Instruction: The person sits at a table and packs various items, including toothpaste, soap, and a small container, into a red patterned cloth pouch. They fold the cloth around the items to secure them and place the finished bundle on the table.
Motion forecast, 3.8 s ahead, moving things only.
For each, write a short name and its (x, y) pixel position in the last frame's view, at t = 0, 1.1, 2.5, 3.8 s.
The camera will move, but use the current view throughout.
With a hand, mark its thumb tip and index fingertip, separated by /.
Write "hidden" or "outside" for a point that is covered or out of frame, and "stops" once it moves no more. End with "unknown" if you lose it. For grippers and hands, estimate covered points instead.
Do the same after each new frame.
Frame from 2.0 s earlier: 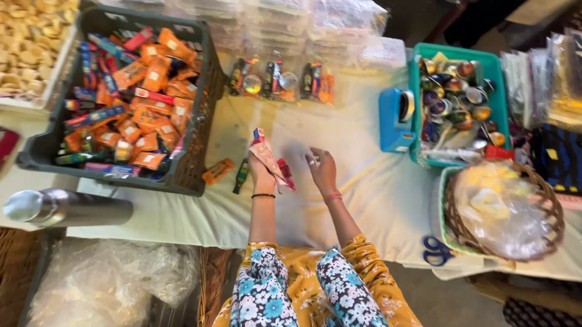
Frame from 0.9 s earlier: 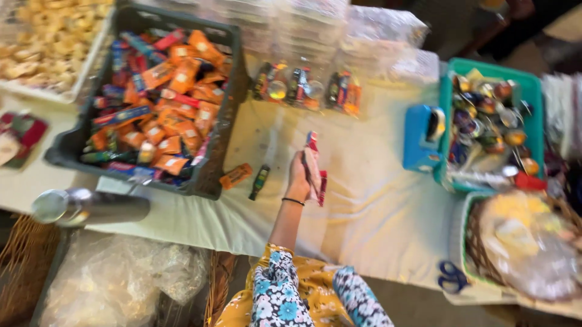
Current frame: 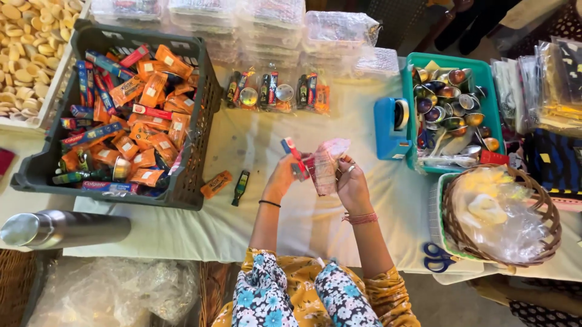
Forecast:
red patterned cloth: (327, 165) (322, 163) (335, 136) (336, 149)
small red and blue toothpaste box: (293, 154) (299, 155) (325, 158) (324, 174)
left hand: (298, 158)/(305, 153) (309, 154)/(306, 150) (325, 170)/(316, 160) (326, 180)/(316, 175)
right hand: (341, 162)/(337, 154) (341, 165)/(336, 161) (347, 140)/(344, 133) (353, 149)/(338, 145)

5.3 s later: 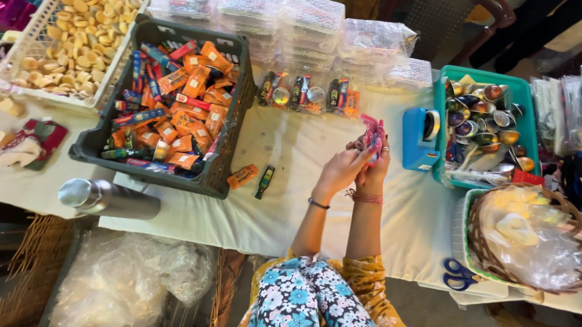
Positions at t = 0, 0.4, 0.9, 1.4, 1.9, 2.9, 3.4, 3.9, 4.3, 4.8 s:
red patterned cloth: (370, 136) (353, 154) (374, 159) (357, 145) (361, 145) (367, 158) (361, 160) (367, 160) (341, 156) (355, 170)
small red and blue toothpaste box: (374, 150) (348, 167) (351, 167) (355, 161) (370, 150) (365, 168) (361, 160) (356, 153) (352, 146) (341, 163)
left hand: (368, 153)/(361, 174) (339, 163)/(339, 182) (348, 173)/(337, 171) (350, 170)/(336, 176) (361, 167)/(345, 170) (355, 179)/(341, 183) (351, 187)/(340, 188) (357, 192)/(341, 183) (352, 170)/(330, 127) (338, 166)/(347, 154)
right hand: (383, 137)/(369, 139) (365, 148)/(354, 145) (383, 159)/(377, 156) (370, 150)/(358, 143) (378, 153)/(369, 148) (384, 154)/(369, 147) (384, 151)/(369, 151) (384, 153)/(370, 154) (355, 156)/(344, 156) (358, 155)/(350, 152)

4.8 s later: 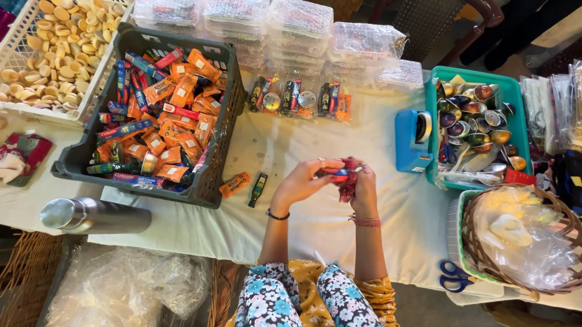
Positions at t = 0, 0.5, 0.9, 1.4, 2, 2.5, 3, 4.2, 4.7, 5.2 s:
red patterned cloth: (350, 178) (359, 166) (358, 168) (341, 170) (367, 170) (336, 168) (345, 176) (371, 174) (348, 170) (359, 173)
small red and blue toothpaste box: (336, 173) (347, 178) (348, 179) (351, 148) (357, 177) (341, 156) (350, 185) (354, 183) (355, 178) (343, 155)
left hand: (333, 176)/(342, 164) (334, 185)/(337, 172) (346, 192)/(333, 156) (349, 174)/(310, 126) (348, 185)/(348, 177) (337, 185)/(334, 134) (347, 214)/(349, 157) (350, 192)/(349, 175) (353, 195)/(344, 136) (341, 179)/(335, 143)
right hand: (353, 163)/(345, 160) (371, 163)/(363, 155) (374, 158)/(364, 153) (356, 160)/(341, 151) (378, 162)/(368, 160) (355, 165)/(342, 157) (354, 163)/(341, 158) (385, 165)/(376, 160) (366, 165)/(353, 158) (364, 167)/(357, 163)

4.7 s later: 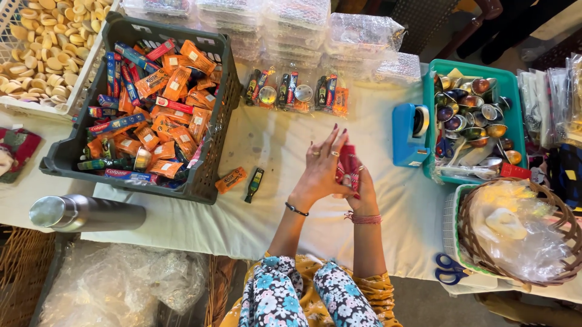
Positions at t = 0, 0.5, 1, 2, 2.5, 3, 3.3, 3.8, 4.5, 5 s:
red patterned cloth: (346, 165) (357, 169) (354, 160) (358, 160) (348, 165) (351, 163) (337, 162) (335, 156) (338, 174) (363, 165)
small red and blue toothpaste box: (354, 174) (341, 151) (362, 176) (355, 175) (346, 175) (348, 176) (343, 170) (340, 171) (311, 152) (314, 174)
left hand: (352, 192)/(343, 132) (339, 175)/(334, 138) (355, 199)/(355, 144) (349, 194)/(345, 163) (354, 209)/(348, 140) (354, 212)/(353, 143) (348, 205)/(336, 135) (349, 202)/(331, 130) (326, 169)/(295, 127) (329, 181)/(302, 164)
right hand: (364, 161)/(352, 154) (363, 163)/(356, 159) (376, 159)/(367, 152) (381, 155)/(365, 155) (358, 154)/(346, 145) (358, 160)/(347, 155) (355, 157)/(342, 151) (349, 160)/(332, 163) (346, 167)/(340, 179) (375, 167)/(372, 156)

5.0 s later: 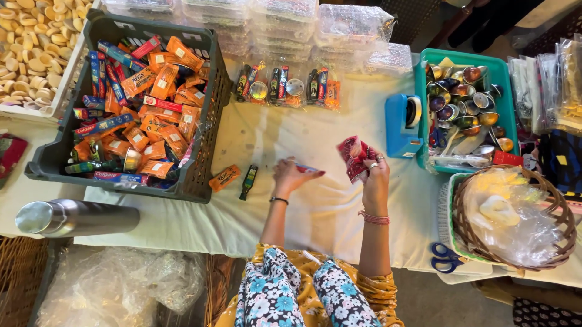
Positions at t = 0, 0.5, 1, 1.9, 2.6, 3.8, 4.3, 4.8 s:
red patterned cloth: (356, 158) (370, 153) (333, 148) (334, 151) (341, 150) (363, 159) (368, 168) (333, 174)
small red and blue toothpaste box: (306, 169) (334, 177) stops
small dark green bottle: (248, 182) (248, 182) (281, 162) hidden (321, 160) (339, 180) (356, 183) (324, 146)
left hand: (322, 175)/(295, 159) (285, 166)/(270, 160) (280, 158)/(273, 154) (322, 145)/(318, 141) (333, 164)/(328, 149) (340, 191)/(333, 170) (352, 197)/(344, 166) (335, 178)/(321, 126)
right hand: (368, 160)/(365, 149) (391, 156)/(384, 147) (350, 156)/(346, 149) (335, 158)/(336, 139) (349, 157)/(350, 145) (369, 154)/(362, 157) (379, 156)/(371, 163) (342, 164)/(332, 155)

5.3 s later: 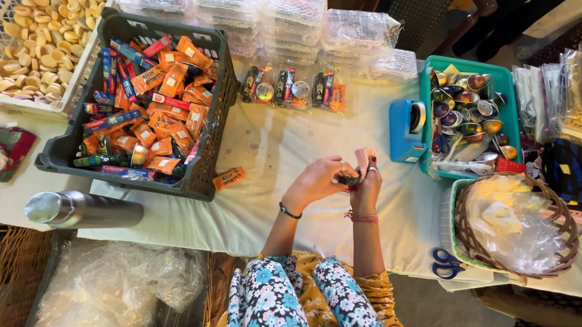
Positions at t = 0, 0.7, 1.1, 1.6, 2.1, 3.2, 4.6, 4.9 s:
red patterned cloth: (364, 163) (364, 159) (337, 155) (340, 166) (341, 166) (339, 144) (357, 150) (360, 151)
small dark green bottle: (349, 180) (355, 183) (338, 185) (334, 140) (331, 176) (328, 161) (340, 166) hidden
left hand: (346, 188)/(354, 173) (351, 200)/(351, 159) (343, 198)/(327, 137) (352, 181)/(328, 121) (331, 180)/(338, 165) (334, 164)/(331, 145) (347, 176)/(338, 165) (348, 181)/(340, 172)
right hand: (373, 158)/(362, 158) (373, 155)/(363, 161) (351, 150)/(336, 155) (346, 164)/(336, 159) (353, 157)/(341, 158) (362, 142)/(344, 137) (377, 142)/(365, 137) (379, 141)/(367, 138)

